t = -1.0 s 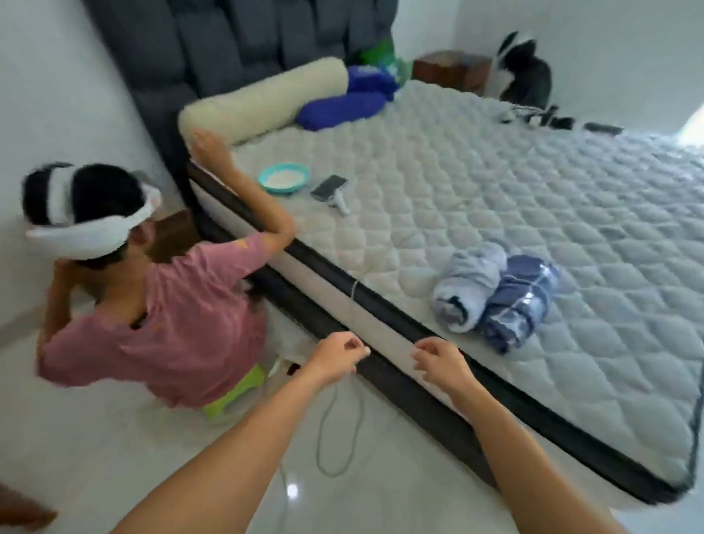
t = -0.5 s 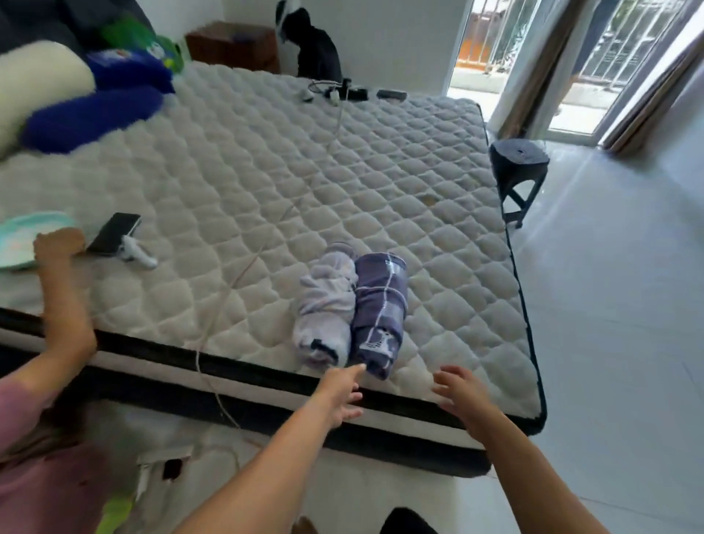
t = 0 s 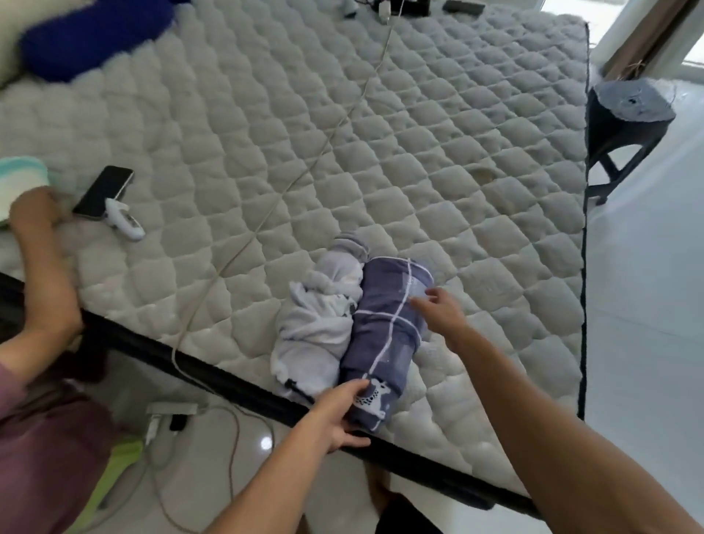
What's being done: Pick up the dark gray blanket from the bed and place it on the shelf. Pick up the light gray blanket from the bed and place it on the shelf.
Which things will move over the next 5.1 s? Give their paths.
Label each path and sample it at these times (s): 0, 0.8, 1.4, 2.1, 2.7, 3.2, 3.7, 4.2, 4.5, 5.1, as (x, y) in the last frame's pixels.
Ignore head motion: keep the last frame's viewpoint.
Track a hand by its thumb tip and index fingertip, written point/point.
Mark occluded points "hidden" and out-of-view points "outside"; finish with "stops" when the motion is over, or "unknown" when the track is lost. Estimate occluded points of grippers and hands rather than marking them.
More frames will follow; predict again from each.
dark gray checked rolled blanket: (385, 336) (373, 370) outside hidden hidden hidden hidden hidden hidden hidden
left hand: (373, 388)/(371, 395) (352, 449)/(355, 443) outside unknown
right hand: (407, 298)/(424, 292) (386, 305)/(404, 309) unknown

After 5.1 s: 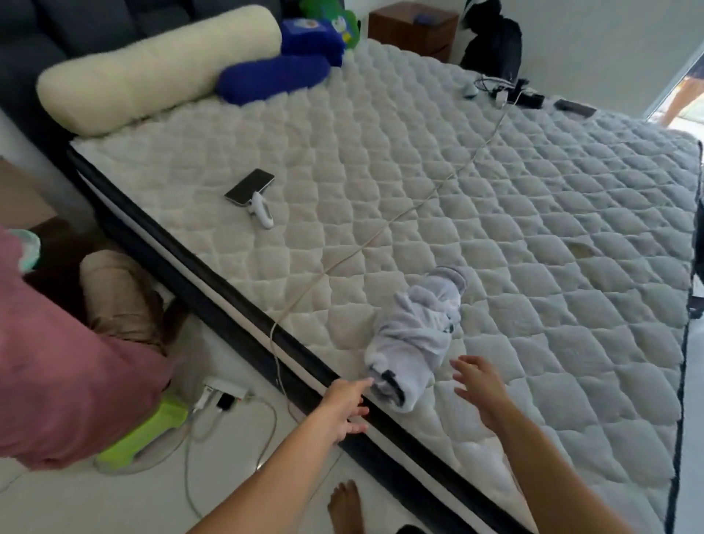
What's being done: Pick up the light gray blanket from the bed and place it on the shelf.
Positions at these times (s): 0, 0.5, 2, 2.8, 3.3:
left hand: (375, 379)/(366, 386) (397, 352)/(388, 370) unknown
right hand: (450, 362)/(454, 361) (422, 284)/(451, 294) unknown

